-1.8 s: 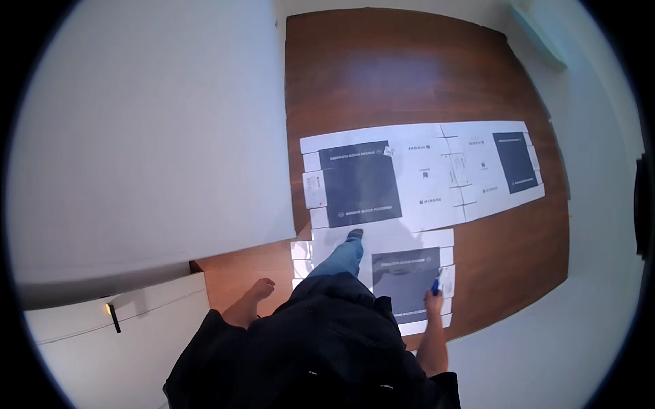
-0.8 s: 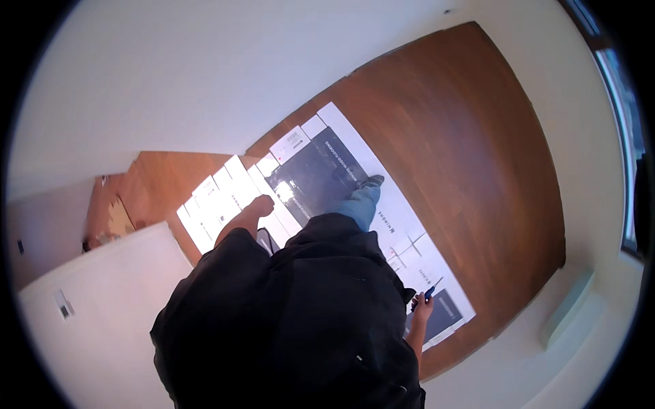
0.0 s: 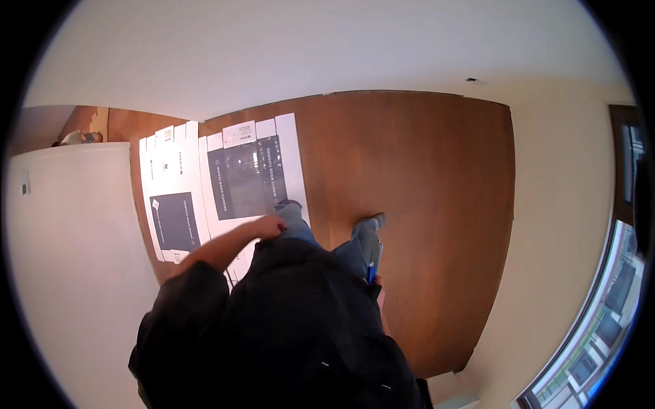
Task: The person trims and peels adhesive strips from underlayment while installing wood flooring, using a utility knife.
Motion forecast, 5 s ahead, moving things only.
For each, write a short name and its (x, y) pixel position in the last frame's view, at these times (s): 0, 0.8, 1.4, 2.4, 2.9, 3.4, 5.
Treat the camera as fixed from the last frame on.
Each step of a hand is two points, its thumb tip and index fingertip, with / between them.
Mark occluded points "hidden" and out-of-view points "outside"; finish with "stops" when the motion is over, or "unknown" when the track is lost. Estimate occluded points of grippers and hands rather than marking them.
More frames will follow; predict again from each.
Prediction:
blue utility knife: (372, 272) (431, 204) (462, 162) (341, 97) (337, 95) (352, 95) (441, 99)
long foil-backed underlayment strip: hidden hidden hidden (328, 91) (327, 93) (333, 92) (359, 113)
left hand: (278, 232)/(285, 227) (382, 211)/(384, 211) (371, 144)/(374, 142) (328, 102)/(327, 102) (329, 92)/(326, 96) (326, 93)/(321, 96) (304, 124)/(301, 127)
right hand: (363, 276)/(374, 272) (458, 252)/(458, 252) (461, 165)/(461, 159) (345, 100)/(344, 93) (341, 99)/(341, 92) (357, 98)/(356, 92) (445, 103)/(444, 98)

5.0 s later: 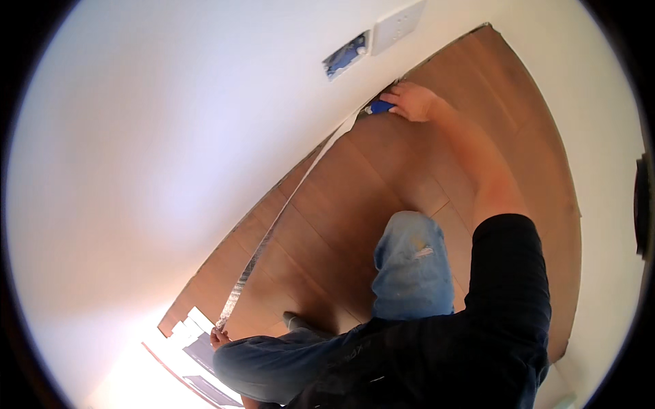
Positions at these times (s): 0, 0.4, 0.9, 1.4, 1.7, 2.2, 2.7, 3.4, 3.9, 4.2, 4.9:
blue utility knife: (379, 106) (414, 86) (445, 78) (454, 137) (326, 183) (274, 273) (237, 274) (176, 297) (174, 295) (173, 295) (179, 287)
long foil-backed underlayment strip: (276, 219) (285, 220) (294, 214) (308, 267) (289, 308) (274, 310) (236, 313) (219, 317) stops
left hand: (212, 328)/(215, 326) (205, 334)/(209, 331) (208, 348)/(211, 343) (258, 399)/(257, 392) (280, 398)/(282, 394) (269, 329)/(267, 324) (241, 321)/(240, 321) (224, 319)/(230, 324) stops
right hand: (392, 110)/(383, 97) (426, 93)/(417, 80) (458, 88)/(452, 73) (461, 148)/(460, 131) (335, 190)/(324, 173) (278, 275)/(272, 267) (244, 284)/(241, 269) (183, 299)/(176, 290) (180, 297)/(175, 289) (180, 297)/(175, 289) (185, 289)/(180, 281)

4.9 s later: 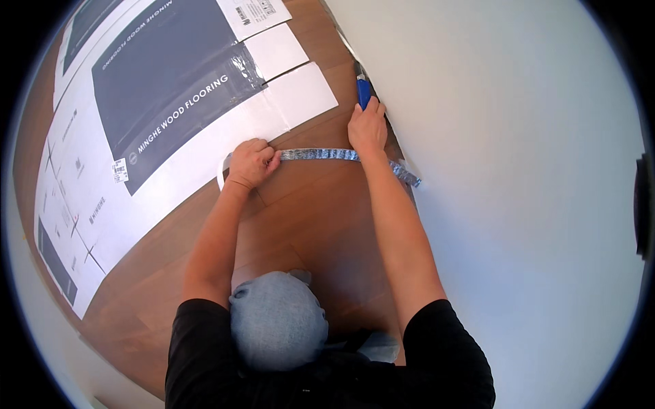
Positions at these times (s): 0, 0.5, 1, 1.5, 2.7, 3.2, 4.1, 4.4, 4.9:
blue utility knife: (363, 90) (383, 145) (396, 183) (390, 306) (356, 376) (281, 377) (285, 377) (287, 379) (292, 377)
long foil-backed underlayment strip: (302, 154) (301, 153) (313, 146) (369, 146) (336, 252) (439, 299) (408, 342) (368, 384) (298, 393)
thin white underlayment strip: (346, 43) (346, 43) (346, 43) (358, 88) hidden hidden hidden hidden hidden
left hand: (280, 152)/(267, 160) (277, 148)/(265, 156) (277, 146)/(265, 152) (362, 131)/(368, 126) (346, 226)/(331, 223) (424, 304)/(413, 296) (413, 348)/(417, 344) (364, 387)/(366, 387) (292, 399)/(292, 399)
right hand: (359, 106)/(373, 101) (377, 159)/(391, 152) (389, 198)/(402, 190) (384, 315)/(396, 307) (351, 377)/(350, 377) (278, 374)/(274, 378) (282, 375)/(277, 378) (284, 376)/(279, 380) (288, 375)/(283, 378)

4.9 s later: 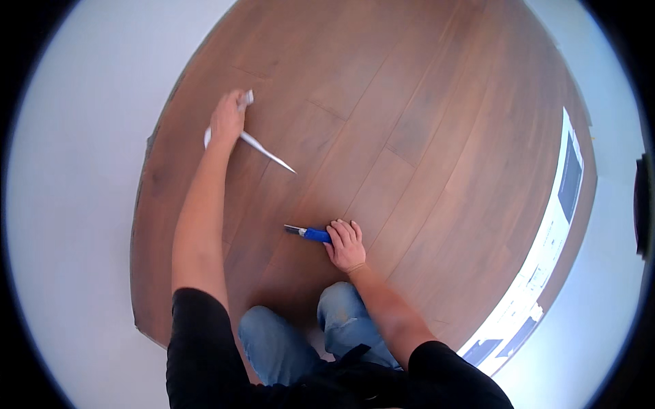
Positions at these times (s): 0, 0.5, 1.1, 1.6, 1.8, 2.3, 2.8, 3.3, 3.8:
blue utility knife: (313, 234) (366, 171) (416, 47) (410, 60) (416, 55) outside outside outside outside
long foil-backed underlayment strip: (244, 135) (253, 118) (254, 116) outside outside outside outside outside outside
left hand: (245, 102)/(242, 97) (257, 92)/(257, 86) (253, 92)/(251, 84) outside outside outside outside outside outside
right hand: (327, 243)/(329, 227) (372, 180)/(378, 161) (417, 54)/(428, 51) (413, 68)/(424, 61) (420, 60)/(430, 54) outside outside outside outside

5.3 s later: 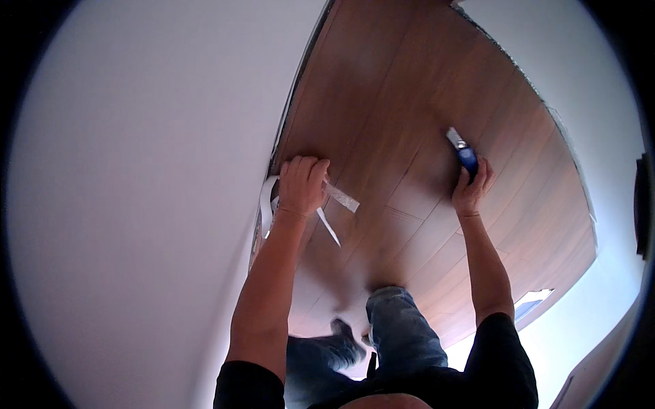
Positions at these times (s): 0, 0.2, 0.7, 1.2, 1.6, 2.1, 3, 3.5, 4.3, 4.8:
blue utility knife: (465, 153) (468, 154) (477, 131) (475, 106) (452, 96) (407, 12) outside (354, 14) (308, 124) (298, 168)
long foil-backed underlayment strip: (312, 199) (311, 201) (316, 182) (274, 339) (284, 311) (293, 299) (288, 310) (296, 297) (305, 288) (305, 284)
left hand: (321, 175)/(326, 162) (323, 173)/(327, 160) (327, 156)/(326, 145) (263, 327)/(258, 320) (289, 308)/(287, 302) (289, 293)/(291, 290) (293, 303)/(292, 298) (297, 290)/(297, 286) (306, 285)/(306, 282) (306, 281)/(306, 278)
right hand: (466, 167)/(479, 155) (466, 165)/(480, 154) (472, 140)/(487, 128) (472, 113)/(486, 101) (454, 91)/(445, 88) (405, 13)/(400, 13) outside (348, 11)/(353, 10) (305, 115)/(311, 112) (297, 158)/(300, 152)

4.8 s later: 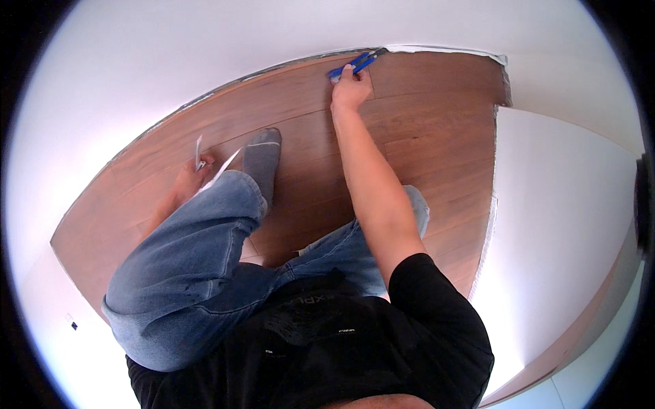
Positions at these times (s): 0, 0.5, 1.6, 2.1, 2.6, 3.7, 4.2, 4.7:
blue utility knife: (355, 65) (351, 100) (351, 100) (351, 100) (352, 95) (411, 150) (369, 105) (396, 134)
long foil-backed underlayment strip: (204, 169) (193, 177) (199, 154) (293, 165) (258, 119) hidden hidden (183, 42)
white underlayment strip: (446, 49) (446, 49) (503, 154) (394, 227) (326, 232) hidden hidden hidden
left hand: (209, 166)/(209, 164) (202, 166)/(203, 165) (208, 135)/(210, 133) (347, 143)/(341, 146) (286, 78)/(272, 97) unknown
right hand: (348, 66)/(350, 67) (358, 97)/(356, 104) (495, 173)/(494, 172) (326, 152)/(329, 136) (354, 122)/(375, 111) (395, 165)/(396, 164) (342, 117)/(347, 112) (378, 145)/(372, 151)

